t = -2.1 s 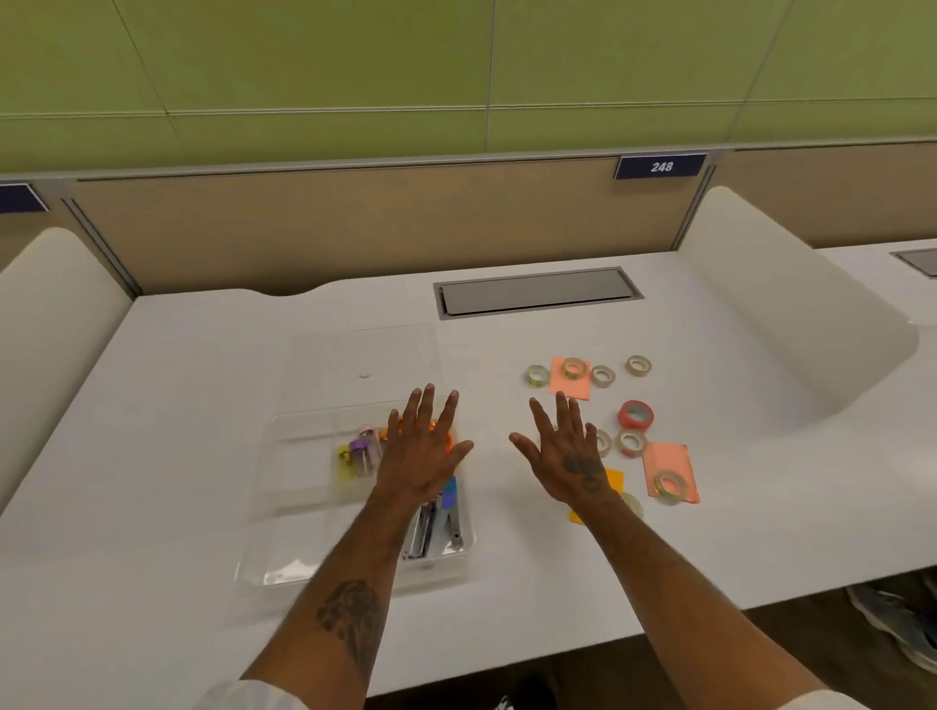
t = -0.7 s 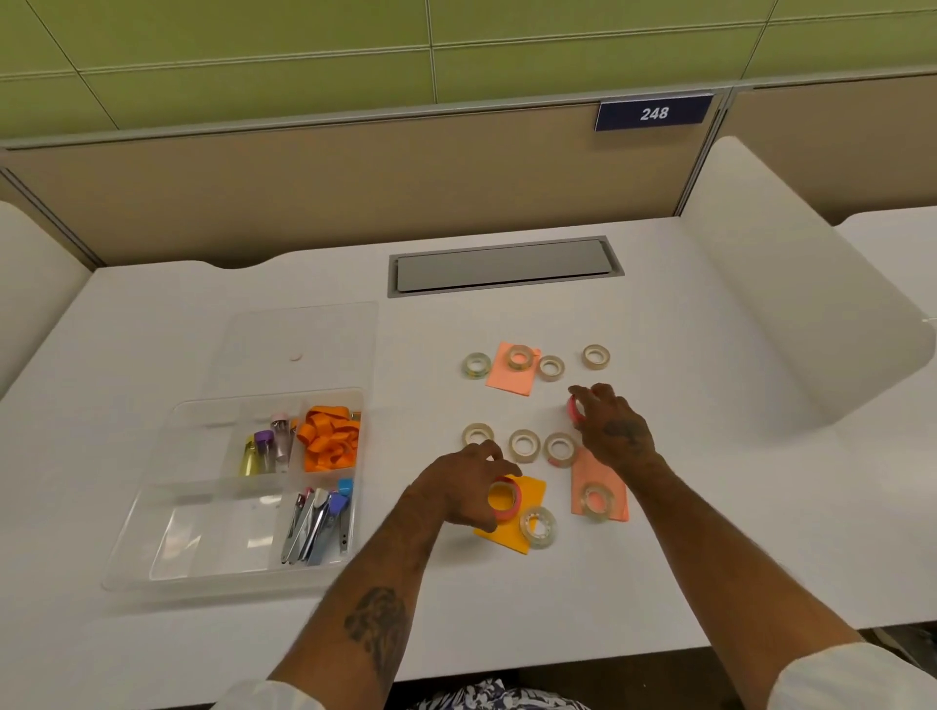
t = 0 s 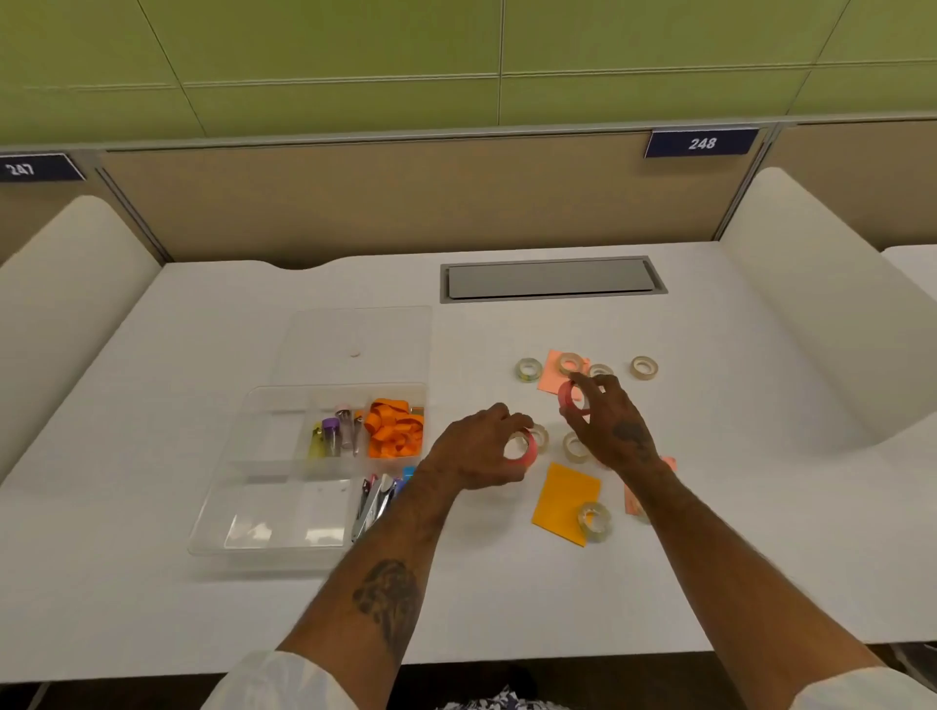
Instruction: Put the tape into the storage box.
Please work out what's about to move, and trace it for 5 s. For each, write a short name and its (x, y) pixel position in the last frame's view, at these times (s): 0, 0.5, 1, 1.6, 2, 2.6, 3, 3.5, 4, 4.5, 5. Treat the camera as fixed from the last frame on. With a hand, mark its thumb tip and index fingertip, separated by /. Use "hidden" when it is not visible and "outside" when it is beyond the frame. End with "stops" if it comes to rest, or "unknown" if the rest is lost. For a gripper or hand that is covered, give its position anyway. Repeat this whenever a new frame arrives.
red tape roll: (521, 449) (361, 454) (325, 501) (314, 518) stops
red tape roll: (572, 397) (423, 409) (358, 442) (332, 471) (339, 483) stops
clear tape roll: (593, 520) (593, 520) (593, 520) (593, 520) (593, 520) (593, 520) (593, 520) (593, 520) (595, 522) (596, 522) (518, 465)
clear tape roll: (652, 503) (652, 503) (652, 503) (652, 503) (652, 503) (652, 503) (652, 503) (654, 495) (657, 487) (659, 480) (570, 439)
left hand: (529, 463)/(527, 423) (361, 476)/(364, 434) (316, 519)/(319, 477) (295, 497)/(287, 441) (274, 484)/(263, 426) (377, 478)/(370, 414) (507, 484)/(502, 418) (593, 518)/(582, 446) (605, 551)/(603, 485) (601, 540)/(603, 501) (530, 476)/(525, 437)
right hand: (564, 412)/(576, 379) (415, 432)/(423, 391) (348, 465)/(353, 421) (299, 493)/(320, 444) (308, 477)/(334, 418) (415, 473)/(453, 422) (555, 470)/(575, 456) (630, 537)/(639, 484) (644, 515)/(643, 481) (655, 487)/(664, 455) (562, 452)/(572, 419)

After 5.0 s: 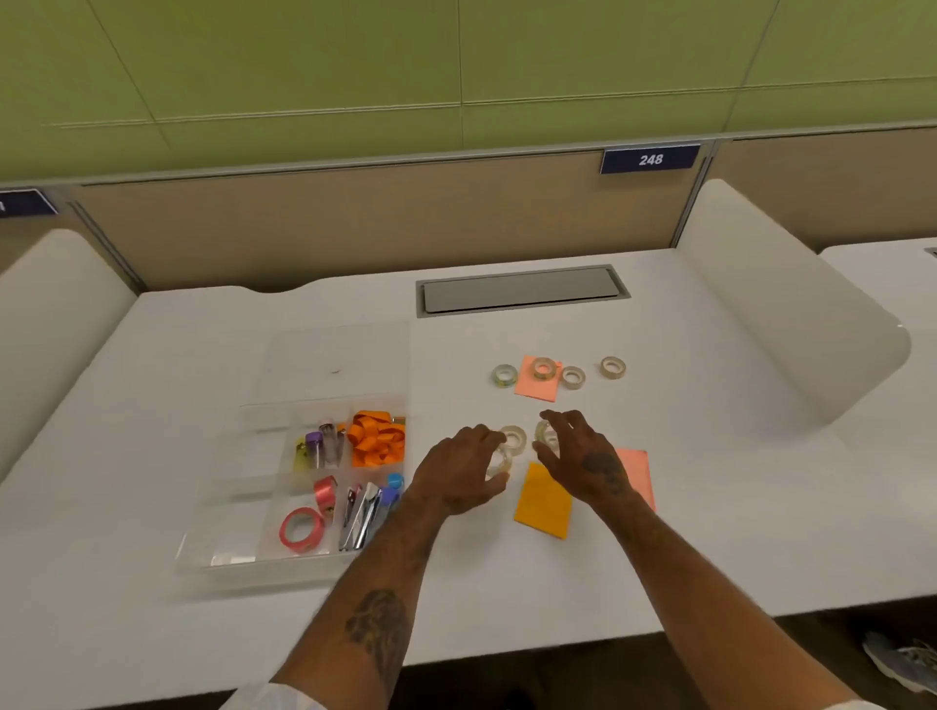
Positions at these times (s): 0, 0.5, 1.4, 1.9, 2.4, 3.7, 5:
clear tape roll: (498, 464) (311, 472) (238, 529) (235, 542) stops
clear tape roll: (546, 436) (378, 441) (266, 490) (254, 506) (256, 529) stops
clear tape roll: (512, 439) (512, 439) (512, 439) (512, 439) (512, 439) (512, 439) (430, 416)
clear tape roll: (553, 445) (553, 445) (553, 445) (553, 445) (553, 445) (553, 445) (472, 407)
left hand: (508, 472)/(502, 436) (307, 491)/(306, 446) (221, 547)/(229, 503) (192, 527)/(194, 464) (231, 518)/(226, 449) (516, 453)/(513, 398) (437, 423)/(433, 395)
right hand: (538, 448)/(546, 417) (362, 459)/(369, 427) (233, 517)/(239, 475) (217, 532)/(225, 479) (253, 511)/(287, 445) (541, 466)/(544, 427) (463, 417)/(468, 389)

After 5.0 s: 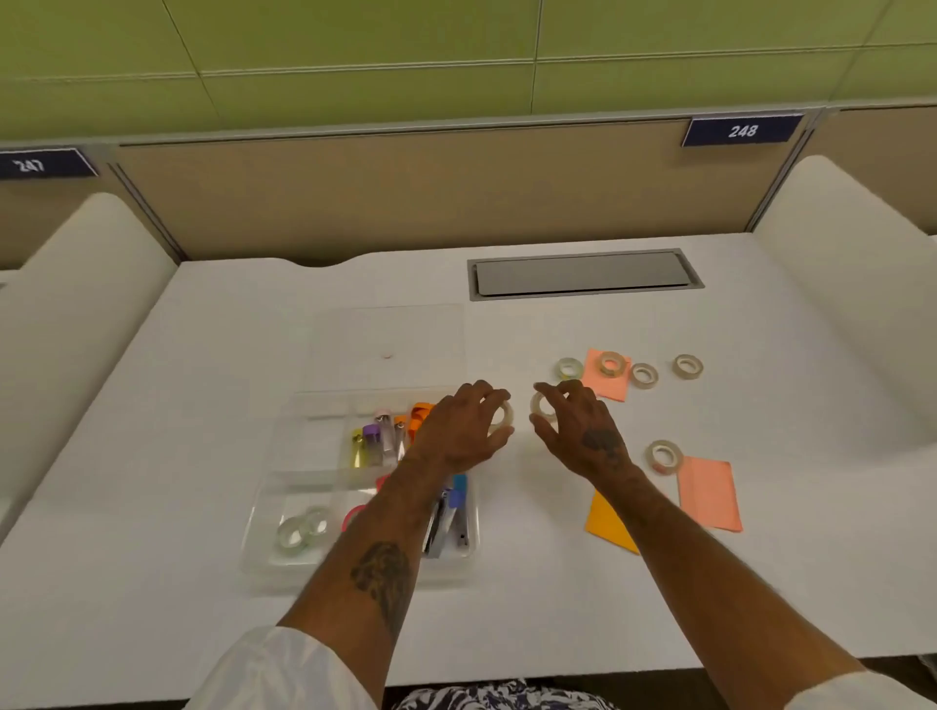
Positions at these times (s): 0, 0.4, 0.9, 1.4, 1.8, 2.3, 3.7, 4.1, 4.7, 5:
clear tape roll: (501, 417) (366, 449) (291, 501) (290, 500) hidden hidden (299, 500) stops
clear tape roll: (543, 408) (418, 435) (330, 478) (317, 486) hidden hidden (323, 493) stops
clear tape roll: (665, 457) (665, 457) (665, 457) (665, 457) (665, 457) (665, 457) (665, 457) (646, 418) (626, 419) (567, 415)
greenish clear tape roll: (568, 369) (568, 369) (568, 369) (568, 369) (568, 369) (568, 369) (568, 369) (573, 366) (561, 399) (522, 397)
left hand: (511, 427)/(505, 395) (364, 467)/(365, 428) (284, 521)/(292, 477) (277, 515)/(275, 460) (265, 501)/(247, 441) (306, 492)/(300, 426) (589, 404)/(569, 361) (571, 398)/(588, 358) (567, 406)/(565, 380) (527, 405)/(527, 376)
right hand: (535, 420)/(540, 389) (411, 450)/(415, 418) (313, 496)/(322, 460) (294, 507)/(303, 469) (289, 494)/(304, 447) (350, 494)/(381, 431) (653, 463)/(649, 431) (645, 420)/(653, 405) (620, 415)/(629, 405) (559, 423)/(566, 398)

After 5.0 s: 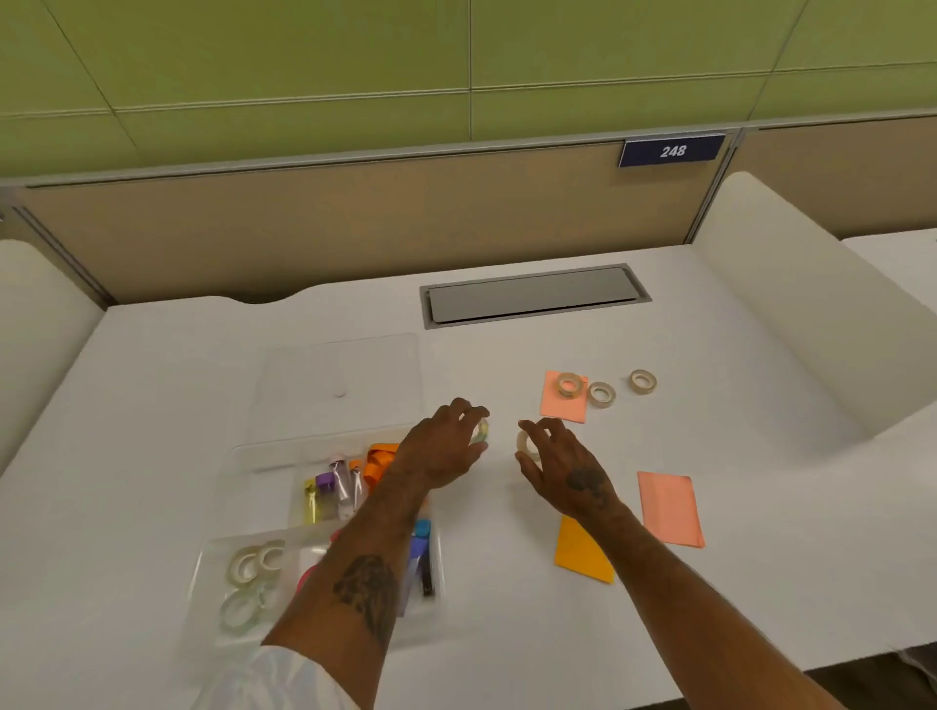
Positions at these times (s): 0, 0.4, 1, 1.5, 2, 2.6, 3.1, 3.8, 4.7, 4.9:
clear tape roll: (527, 445) (416, 465) (287, 549) (251, 587) hidden hidden hidden hidden hidden hidden
greenish clear tape roll: (480, 430) (365, 466) (233, 586) (216, 590) hidden hidden hidden hidden hidden hidden
left hand: (486, 439)/(484, 408) (364, 483)/(367, 446) (224, 615)/(228, 559) (202, 629)/(203, 561) (164, 607)/(154, 529) (280, 538)/(269, 473) (434, 473)/(418, 412) (571, 411)/(549, 364) (577, 400)/(568, 363) (581, 400)/(579, 364)
right hand: (519, 456)/(524, 428) (406, 491)/(411, 450) (255, 584)/(273, 535) (216, 628)/(237, 570) (211, 627)/(233, 557) (329, 569)/(360, 486) (479, 489)/(502, 431) (592, 435)/(605, 393) (597, 404)/(603, 378) (608, 397)/(615, 379)

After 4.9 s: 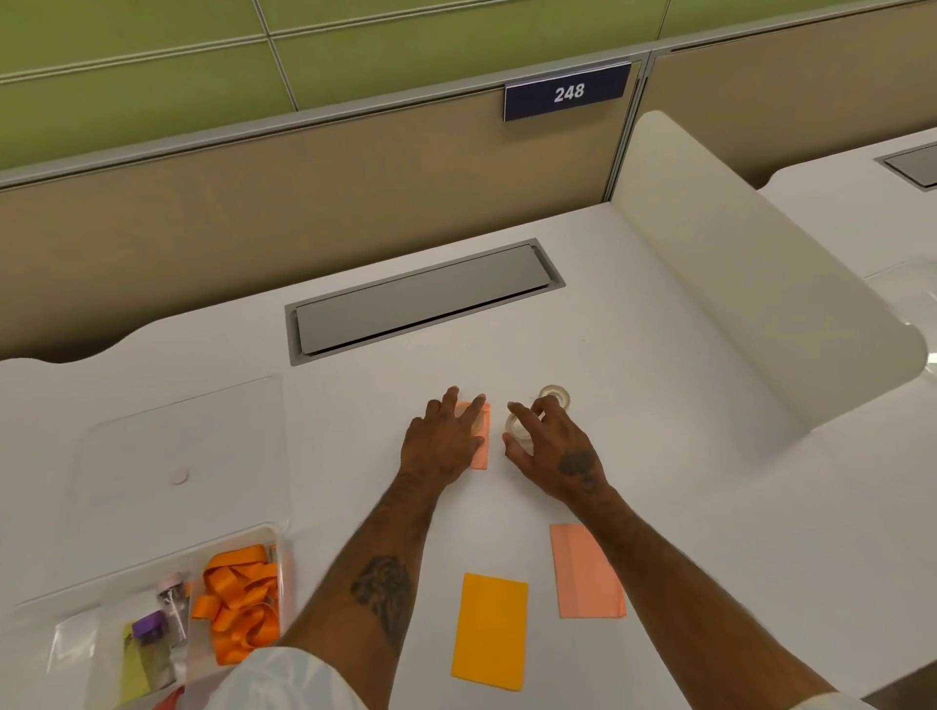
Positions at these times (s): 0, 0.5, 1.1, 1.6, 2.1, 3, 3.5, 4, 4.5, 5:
clear tape roll: (470, 414) (448, 429) (261, 541) outside outside hidden hidden hidden hidden hidden
clear tape roll: (518, 427) (501, 438) (330, 523) (93, 706) outside hidden hidden hidden hidden hidden
left hand: (481, 439)/(476, 391) (453, 439)/(446, 405) (262, 563)/(258, 510) outside outside outside outside/(67, 649) (381, 578)/(360, 495) (459, 525)/(430, 464) (461, 521)/(433, 469)
right hand: (508, 438)/(516, 409) (492, 449)/(501, 420) (318, 552)/(325, 502) outside/(95, 677) outside outside outside/(225, 620) (433, 568)/(460, 491) (512, 459)/(532, 412) (548, 426)/(551, 393)

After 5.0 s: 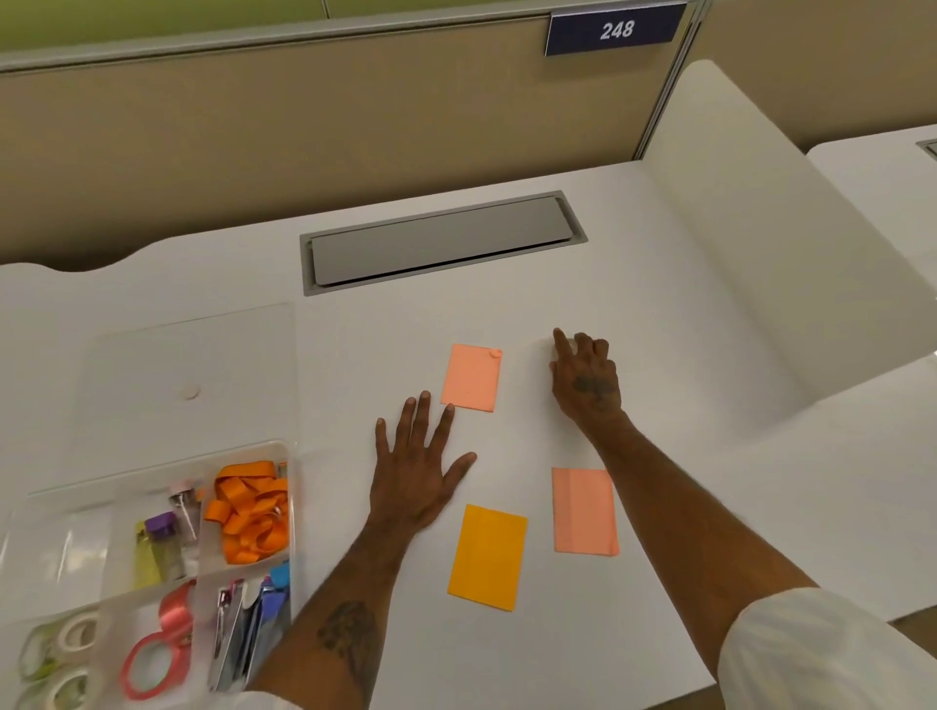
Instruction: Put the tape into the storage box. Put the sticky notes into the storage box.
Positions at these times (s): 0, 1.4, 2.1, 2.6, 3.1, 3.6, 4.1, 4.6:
clear tape roll: (562, 348) (167, 518) outside hidden hidden hidden hidden hidden
left hand: (467, 456)/(442, 406) (74, 659)/(45, 556) outside outside outside (283, 621)/(248, 514) (473, 582)/(446, 480) (486, 617)/(500, 507)
right hand: (558, 376)/(564, 344) (160, 540)/(174, 485) outside outside/(22, 607) (93, 672)/(147, 560) (327, 587)/(372, 506) (543, 549)/(552, 495) (571, 542)/(581, 465)

